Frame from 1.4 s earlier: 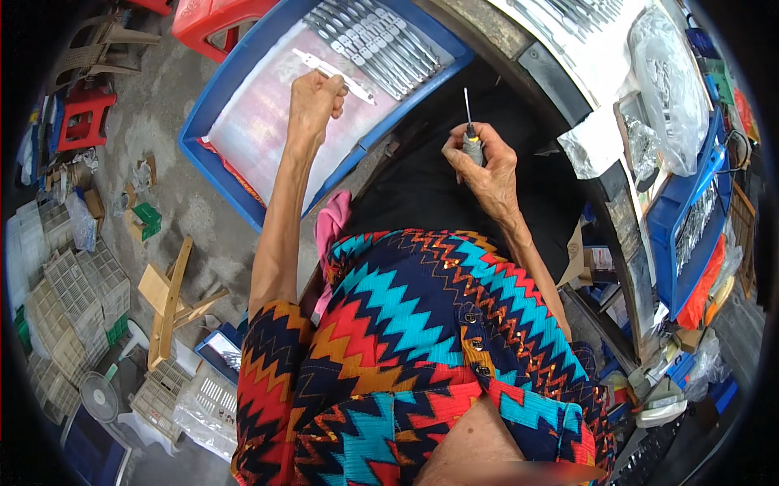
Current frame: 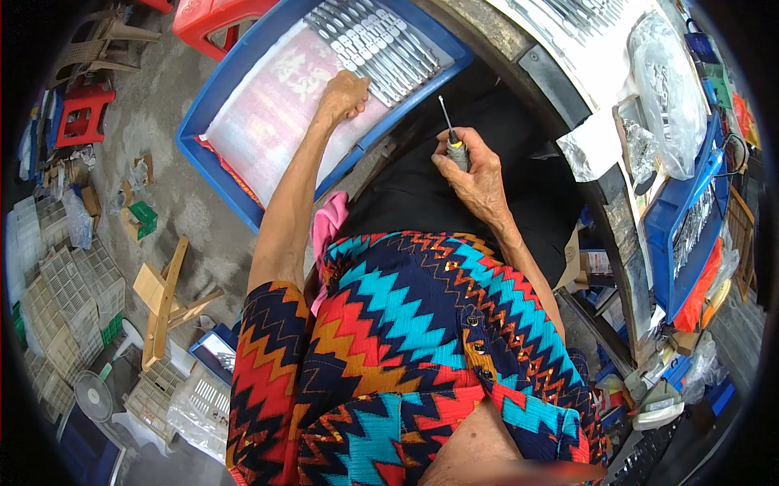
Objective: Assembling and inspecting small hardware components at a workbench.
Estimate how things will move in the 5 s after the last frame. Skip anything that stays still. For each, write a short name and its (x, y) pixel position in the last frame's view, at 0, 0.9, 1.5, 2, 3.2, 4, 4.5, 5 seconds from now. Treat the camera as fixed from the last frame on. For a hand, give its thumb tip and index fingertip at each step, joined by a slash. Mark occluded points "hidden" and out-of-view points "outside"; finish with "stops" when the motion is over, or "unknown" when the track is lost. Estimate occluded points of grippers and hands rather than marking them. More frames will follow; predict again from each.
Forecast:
grey-handled screwdriver: (454, 142) (475, 180) (479, 195) (520, 222) (581, 218) stops
silver metal drafting compass: hidden hidden hidden (576, 138) (569, 163) (564, 166) stops
left hand: (369, 81)/(363, 97) (422, 50)/(411, 58) (544, 41)/(558, 33) (584, 149)/(574, 137) (569, 167)/(565, 163) (559, 171)/(559, 169) (560, 165)/(559, 162) (554, 167)/(560, 165)
right hand: (438, 157)/(444, 142) (460, 197)/(458, 184) (469, 212)/(465, 198) (513, 232)/(517, 219) (571, 230)/(590, 212) (577, 225)/(573, 211) (570, 222)/(587, 209) (578, 223)/(579, 210)

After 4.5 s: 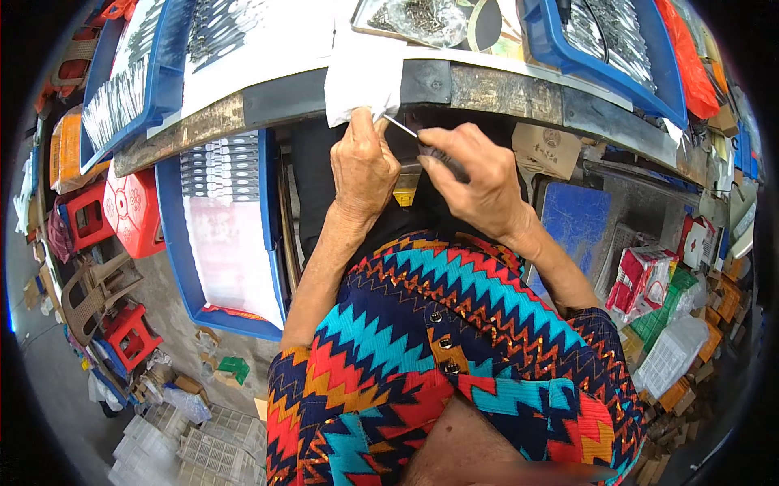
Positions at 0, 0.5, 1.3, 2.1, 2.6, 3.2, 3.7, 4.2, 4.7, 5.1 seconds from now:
silver metal drafting compass: (377, 114) (378, 121) (374, 117) (374, 112) (378, 111) (386, 112) (378, 106) (395, 105) (381, 110) (374, 109)
right hand: (431, 160)/(427, 135) (430, 158)/(425, 142) (440, 143)/(422, 137) (424, 160)/(417, 137) (435, 159)/(420, 138) (434, 163)/(418, 139) (428, 167)/(423, 137) (435, 158)/(427, 135) (443, 143)/(424, 131) (423, 161)/(421, 141)

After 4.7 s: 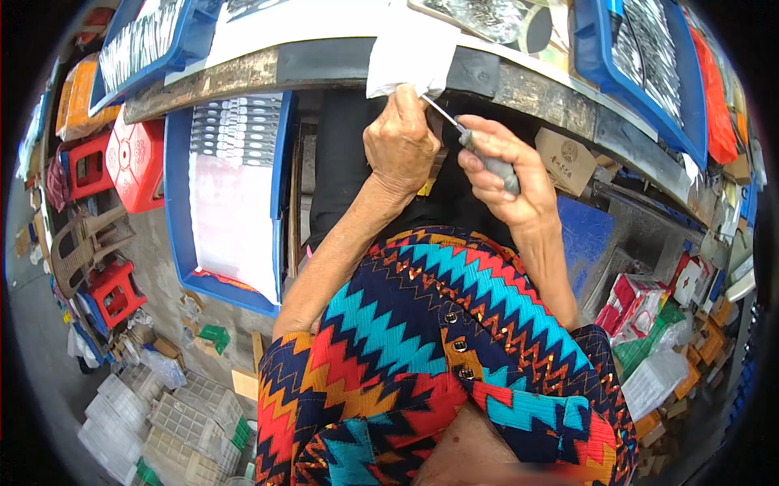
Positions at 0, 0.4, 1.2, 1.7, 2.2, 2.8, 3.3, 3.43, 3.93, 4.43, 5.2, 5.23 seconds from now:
grey-handled screwdriver: (476, 146) (467, 140) (469, 150) (468, 144) (459, 137) (464, 140) (470, 136) (467, 132) (468, 144) stops
left hand: (416, 104)/(415, 103) (414, 102)/(409, 100) (410, 105)/(409, 104) (411, 101)/(406, 96) stops
right hand: (481, 137)/(462, 122) (458, 151)/(458, 131) (464, 137)/(454, 130) (467, 139)/(455, 125) (457, 144)/(448, 125) (454, 148)/(453, 125) (466, 153)/(457, 127) (465, 150)/(458, 126) (458, 160)/(453, 131) (456, 154)/(451, 129) stops

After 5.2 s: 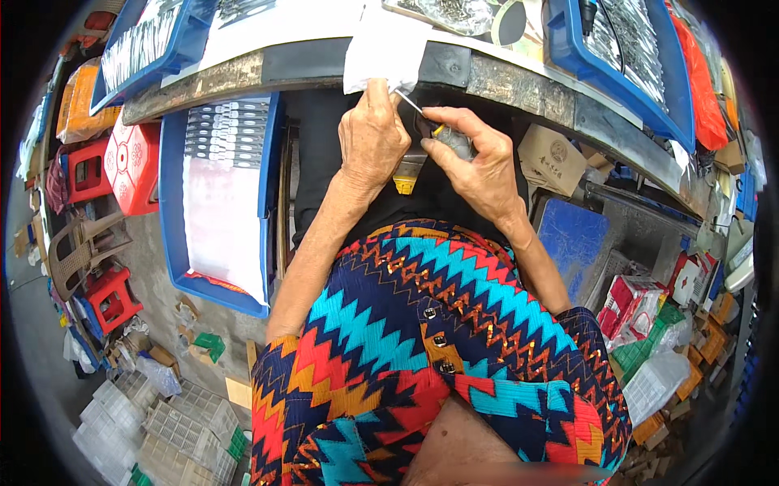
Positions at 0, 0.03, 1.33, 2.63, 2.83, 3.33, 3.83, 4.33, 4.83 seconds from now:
right hand: (429, 146)/(427, 119) (430, 146)/(428, 118) (438, 136)/(426, 118) (444, 121)/(424, 110) (447, 119)/(424, 109) (426, 140)/(426, 119) (424, 133)/(423, 118) (437, 124)/(425, 110) (440, 148)/(428, 126)

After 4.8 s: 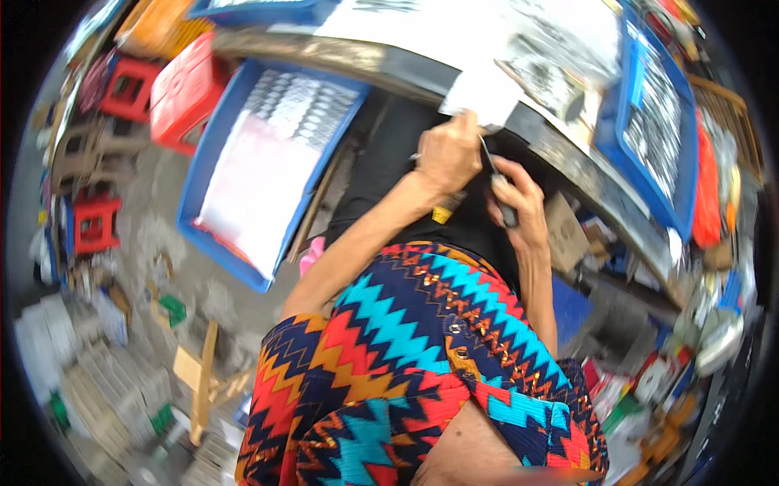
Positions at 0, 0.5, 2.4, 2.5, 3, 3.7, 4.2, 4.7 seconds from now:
grey-handled screwdriver: (498, 182) (467, 206) (458, 207) (460, 207) (455, 207) (451, 208) stops
silver metal drafting compass: (470, 117) (404, 130) (270, 128) (274, 129) (268, 139) hidden hidden hidden
left hand: (476, 133)/(471, 129) (404, 139)/(403, 128) (271, 121)/(269, 125) (270, 120)/(268, 125) (263, 127)/(261, 127) (402, 30)/(408, 21) (430, 29)/(438, 23) (432, 28)/(438, 24)
right hand: (497, 185)/(489, 166) (460, 210)/(459, 193) (449, 211)/(450, 199) (449, 211)/(451, 199) (446, 215)/(452, 199) (444, 217)/(450, 199) stops

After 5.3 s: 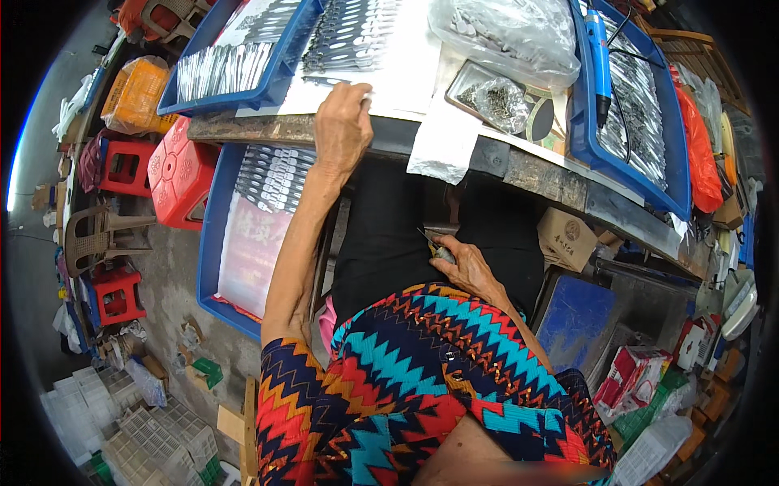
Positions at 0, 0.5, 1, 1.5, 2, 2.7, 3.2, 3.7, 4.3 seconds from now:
grey-handled screwdriver: (441, 250) (442, 252) (456, 247) (479, 238) (483, 211) (485, 214) (485, 208) (487, 215) (478, 208)
silver metal drafting compass: (331, 81) (344, 77) (361, 87) (443, 171) stops
left hand: (366, 102)/(368, 91) (354, 91)/(359, 78) (366, 92)/(359, 76) (448, 177)/(450, 179) (447, 174)/(446, 189) (447, 177)/(443, 176) (447, 185)/(443, 180) stops
right hand: (435, 261)/(437, 243) (436, 261)/(437, 245) (447, 260)/(446, 243) (472, 250)/(472, 231) (474, 223)/(475, 202) (481, 224)/(481, 198) (484, 228)/(477, 199) (498, 203)/(475, 200) (471, 219)/(473, 198)

